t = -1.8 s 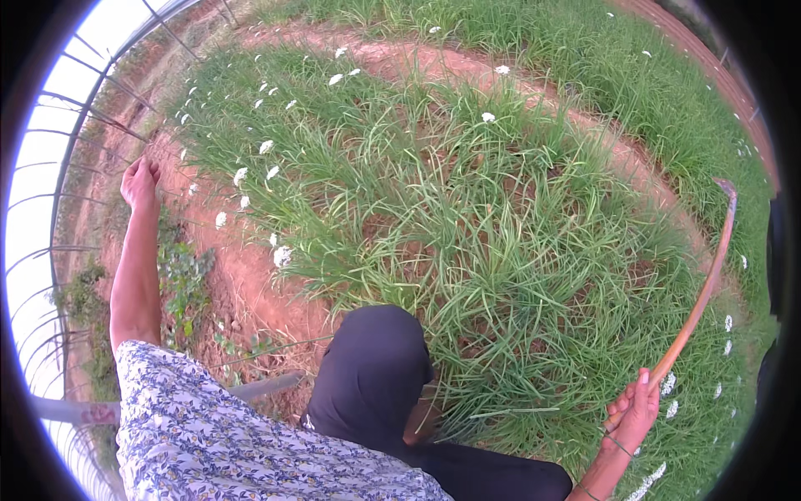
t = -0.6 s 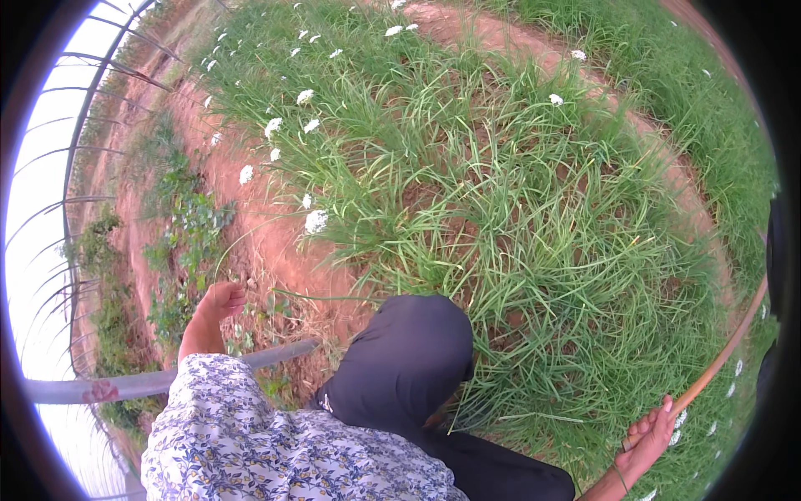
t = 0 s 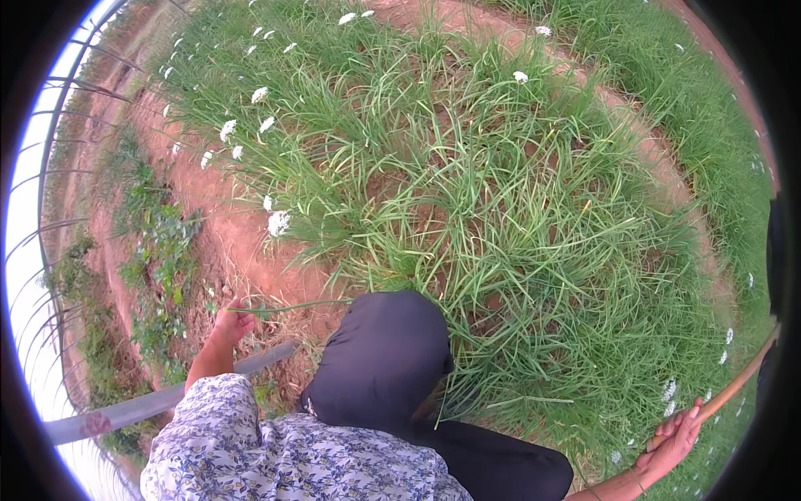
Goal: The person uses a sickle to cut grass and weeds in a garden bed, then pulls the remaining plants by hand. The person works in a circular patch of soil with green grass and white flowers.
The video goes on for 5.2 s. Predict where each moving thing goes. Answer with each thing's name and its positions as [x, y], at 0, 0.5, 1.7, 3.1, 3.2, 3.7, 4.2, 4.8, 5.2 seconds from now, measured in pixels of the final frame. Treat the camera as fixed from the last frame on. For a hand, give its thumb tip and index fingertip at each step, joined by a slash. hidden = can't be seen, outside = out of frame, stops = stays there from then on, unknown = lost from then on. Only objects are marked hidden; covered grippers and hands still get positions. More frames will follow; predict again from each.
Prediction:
wooden-handled sickle: [748, 373] hidden [682, 318] [686, 304] [688, 308] [687, 302] stops
left hand: [242, 295]/[249, 304] [327, 287]/[325, 292] [372, 280]/[371, 283] [633, 193]/[631, 183] [625, 204]/[624, 190] [614, 236]/[609, 230] [614, 202]/[608, 186] [626, 212]/[626, 201] [622, 233]/[641, 214]

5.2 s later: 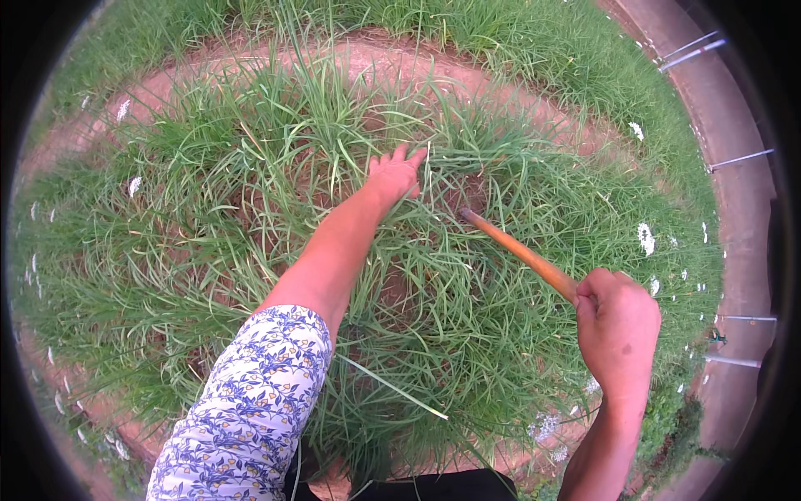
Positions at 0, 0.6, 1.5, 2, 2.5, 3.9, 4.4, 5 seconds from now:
wooden-handled sickle: [521, 252] [522, 250] [538, 258] [545, 256] [545, 258] [522, 243] [515, 234] [523, 242]
left hand: [407, 190]/[420, 149] [404, 217]/[424, 184] [372, 233]/[374, 226] [404, 237]/[411, 237] [373, 172]/[376, 183] [388, 174]/[384, 164] [382, 168]/[377, 160] [408, 180]/[407, 180]
right hand: [585, 296]/[593, 296] [588, 290]/[596, 294] [590, 290]/[594, 294] [596, 288]/[600, 291] [595, 292]/[600, 293] [598, 292]/[602, 290] [596, 285]/[601, 284] [600, 291]/[605, 290]

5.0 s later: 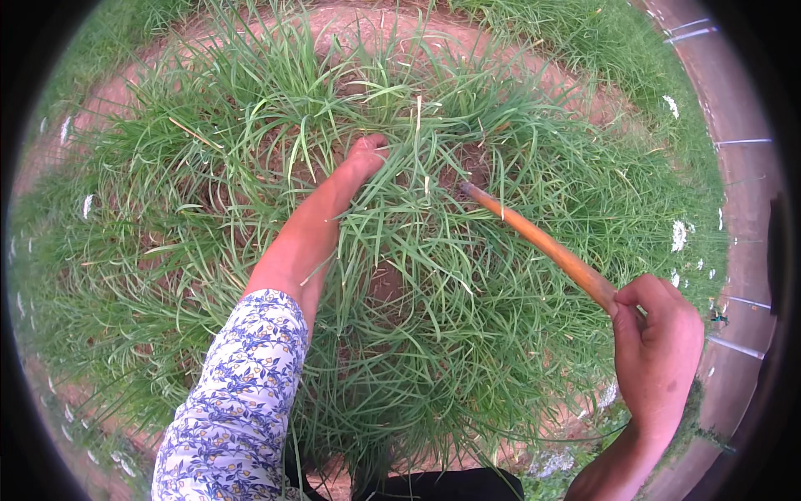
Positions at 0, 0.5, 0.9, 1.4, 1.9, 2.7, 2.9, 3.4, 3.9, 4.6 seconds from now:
wooden-handled sickle: [536, 237] [538, 240] [542, 247] [516, 264] [522, 242] [506, 266] [508, 275] [510, 284] [522, 274] [508, 266]
left hand: [393, 148]/[392, 149] [373, 148]/[368, 150] [358, 155]/[348, 165] [163, 199]/[166, 220] unknown
right hand: [627, 305]/[634, 305] [622, 300]/[630, 302] [617, 285]/[624, 289] [584, 285]/[587, 278] [608, 266]/[614, 266] [586, 299]/[595, 295] [582, 308]/[590, 306] [579, 310]/[583, 299] [585, 296]/[595, 287] [581, 298]/[593, 292]

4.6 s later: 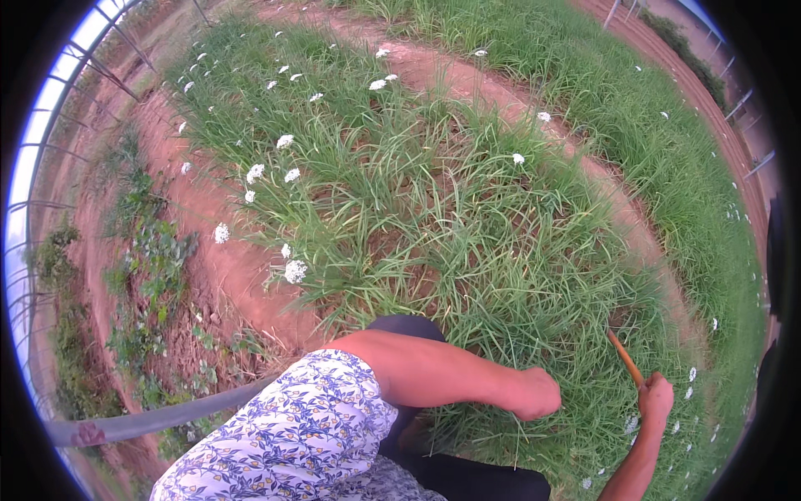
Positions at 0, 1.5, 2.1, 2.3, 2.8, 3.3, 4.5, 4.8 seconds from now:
wooden-handled sickle: [626, 358] [617, 370] [615, 368] [617, 366] [636, 375] [688, 344] [601, 324] [595, 324]
left hand: [526, 410]/[530, 407] [544, 401]/[549, 398] [544, 399]/[549, 397] [542, 399]/[548, 397] [540, 398]/[548, 398] [592, 387]/[587, 380] [599, 321]/[592, 320] [582, 240]/[574, 229]
right hand: [644, 387]/[650, 386] [620, 409]/[630, 399] [620, 409]/[630, 399] [627, 407]/[635, 397] [650, 427]/[661, 413] [647, 488]/[668, 469] [580, 407]/[589, 405] [582, 417]/[594, 411]

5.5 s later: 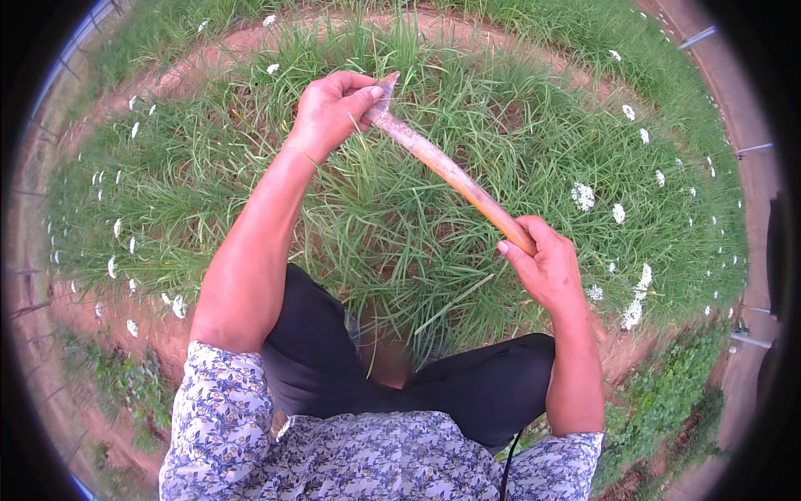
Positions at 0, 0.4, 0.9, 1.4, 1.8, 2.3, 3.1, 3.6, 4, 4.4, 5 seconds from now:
wooden-handled sickle: [448, 170] [452, 177] [500, 163] [477, 169] [485, 161] [489, 160] [477, 175] [486, 167] [489, 164] [488, 166] [502, 157]
left hand: [379, 88]/[377, 86] [390, 91]/[389, 98] [395, 91]/[394, 98] [415, 108]/[411, 111] [394, 106]/[396, 111] [400, 101]/[396, 107] [392, 101]/[389, 110] [411, 128]/[403, 135] [410, 121]/[406, 126] [401, 125]/[396, 134] [392, 107]/[394, 113]
right hand: [505, 246]/[516, 229] [502, 247]/[509, 221] [534, 218]/[517, 224] [512, 228]/[506, 235] [517, 221]/[519, 237] [521, 221]/[513, 232] [514, 230]/[512, 243] [521, 224]/[515, 237] [517, 218]/[521, 218] [516, 215]/[514, 217] [524, 211]/[530, 206]

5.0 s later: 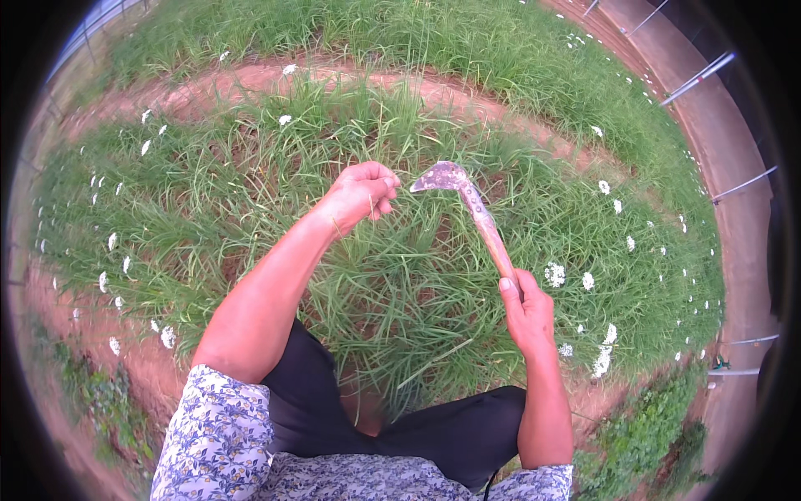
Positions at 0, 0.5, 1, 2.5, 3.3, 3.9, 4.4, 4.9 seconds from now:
wooden-handled sickle: [488, 233] [477, 241] [483, 240] [477, 281] [481, 295] [495, 295] [494, 289] [499, 256]
left hand: [396, 179]/[397, 185] [411, 200]/[406, 202] [397, 196]/[398, 199] [419, 198]/[419, 203] [425, 197]/[416, 205] [416, 211]/[409, 217] [423, 208]/[415, 214] [246, 151]/[249, 156]
right hand: [504, 282]/[509, 276] [498, 286]/[505, 276] [501, 289]/[510, 280] [485, 313]/[496, 290] [485, 316]/[495, 295] [493, 311]/[503, 293] [494, 307]/[505, 287] [509, 299]/[518, 279]

